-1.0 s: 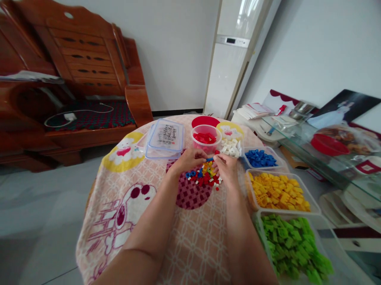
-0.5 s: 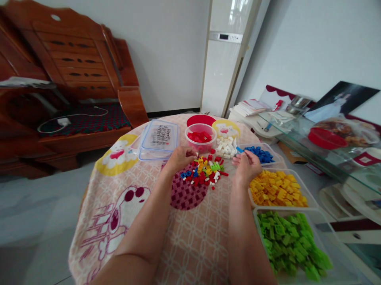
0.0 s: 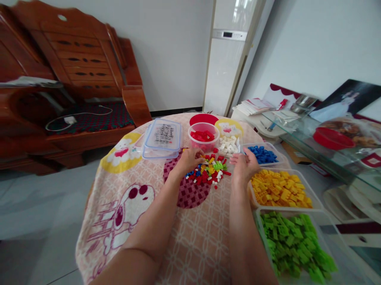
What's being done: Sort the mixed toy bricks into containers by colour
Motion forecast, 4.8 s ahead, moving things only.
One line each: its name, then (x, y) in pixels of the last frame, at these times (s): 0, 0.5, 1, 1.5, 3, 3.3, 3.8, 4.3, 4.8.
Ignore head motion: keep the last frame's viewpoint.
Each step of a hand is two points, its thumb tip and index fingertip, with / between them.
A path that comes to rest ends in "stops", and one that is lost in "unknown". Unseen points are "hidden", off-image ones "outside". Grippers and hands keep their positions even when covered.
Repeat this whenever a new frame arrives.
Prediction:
small blue toy brick: hidden hidden hidden (186, 174) (186, 174) (186, 174) (196, 168) (205, 163) (214, 157)
left hand: (202, 160)/(204, 158) (197, 167)/(197, 165) (205, 163)/(206, 156) (201, 161)/(203, 156) (203, 162)/(204, 159) (187, 171)/(188, 170) (185, 176)/(189, 175) (203, 163)/(202, 162) (203, 165)/(203, 164)
right hand: (240, 155)/(243, 146) (230, 154)/(230, 147) (214, 155)/(213, 155) (229, 153)/(228, 152) (214, 155)/(213, 156) (242, 153)/(244, 151) (239, 154)/(238, 150) (206, 159)/(205, 161) (216, 155)/(216, 156)

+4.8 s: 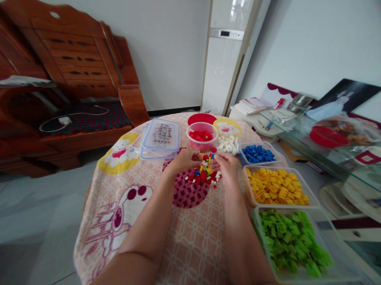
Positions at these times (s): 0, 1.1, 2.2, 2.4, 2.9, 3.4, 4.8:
small blue toy brick: (197, 173) (203, 162) (245, 151) hidden hidden hidden hidden
left hand: (202, 165)/(202, 164) (202, 162)/(204, 159) (188, 155)/(192, 150) (189, 156)/(192, 150) (192, 156)/(194, 152) (204, 158)/(205, 156) (194, 164)/(199, 163)
right hand: (215, 155)/(214, 156) (207, 159)/(206, 160) (247, 154)/(249, 149) (239, 154)/(237, 148) (220, 161)/(216, 160) (217, 160)/(213, 157) (210, 164)/(209, 165)

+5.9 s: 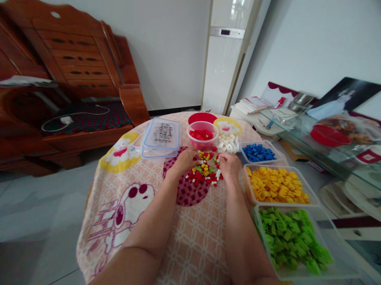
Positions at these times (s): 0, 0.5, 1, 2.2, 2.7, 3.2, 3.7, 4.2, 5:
right hand: (220, 157)/(217, 157) (218, 162)/(218, 162) (219, 162)/(218, 161) (223, 153)/(222, 151) (228, 150)/(227, 146) (217, 160)/(216, 161) (218, 159)/(216, 160) (229, 148)/(230, 147) (220, 167)/(221, 171)

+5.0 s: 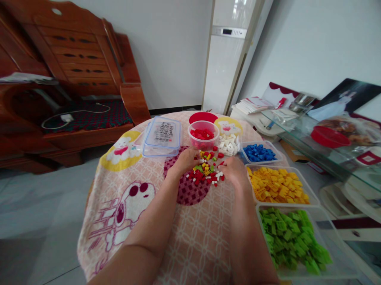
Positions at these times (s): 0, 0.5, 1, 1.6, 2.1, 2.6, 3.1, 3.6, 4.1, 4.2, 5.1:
small white toy brick: hidden hidden hidden hidden (206, 159) (225, 149) hidden hidden hidden hidden hidden
left hand: (201, 162)/(199, 162) (201, 161)/(199, 162) (201, 161)/(199, 162) (201, 160)/(200, 162) (204, 159)/(205, 159) (195, 152)/(200, 149) (193, 154)/(198, 154) (194, 155)/(200, 154) (203, 158)/(204, 157) (204, 157)/(205, 155) (216, 186)/(219, 192)
right hand: (220, 166)/(222, 171) (218, 165)/(216, 168) (230, 150)/(231, 144) (217, 154)/(214, 152) (205, 159)/(203, 158) (225, 150)/(226, 148) (232, 150)/(232, 148) (229, 151)/(226, 150) (221, 153)/(219, 152) (216, 154)/(214, 154) (235, 147)/(238, 141)

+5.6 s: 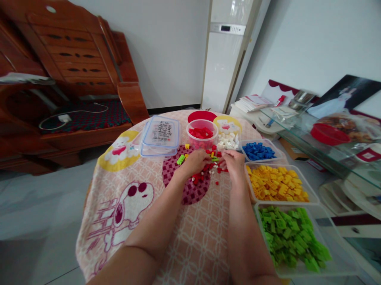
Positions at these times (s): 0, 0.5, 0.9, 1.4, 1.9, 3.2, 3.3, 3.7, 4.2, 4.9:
left hand: (205, 161)/(211, 163) (195, 151)/(200, 151) (202, 156)/(204, 156) (202, 158)/(203, 157) (202, 160)/(204, 159) (201, 160)/(204, 159) (201, 160)/(204, 159) (202, 158)/(205, 158) (207, 155)/(209, 153) (213, 169)/(217, 169)
right hand: (222, 153)/(219, 153) (218, 162)/(217, 164) (218, 162)/(218, 163) (220, 163)/(217, 163) (219, 163)/(218, 163) (232, 142)/(235, 136) (233, 142)/(236, 135) (224, 144)/(222, 143) (208, 152)/(206, 152) (230, 144)/(231, 144)

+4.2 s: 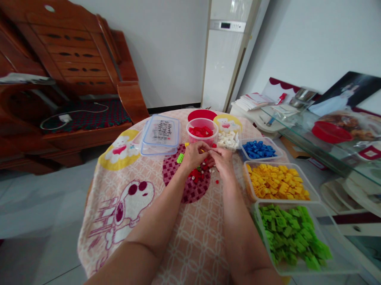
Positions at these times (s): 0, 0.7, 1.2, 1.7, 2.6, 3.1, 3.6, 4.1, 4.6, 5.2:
left hand: (207, 154)/(209, 151) (214, 168)/(217, 168) (207, 166)/(212, 167) (202, 159)/(205, 158) (202, 162)/(203, 162) (205, 160)/(205, 161) (207, 156)/(207, 157) (208, 152)/(208, 156) (211, 158)/(211, 159) (208, 158)/(210, 159)
right hand: (208, 150)/(206, 151) (231, 143)/(231, 142) (227, 145)/(226, 144) (219, 162)/(216, 165) (218, 153)/(217, 153) (231, 145)/(232, 143) (212, 154)/(210, 152) (209, 153)/(208, 151) (223, 147)/(224, 146) (224, 150)/(222, 149)

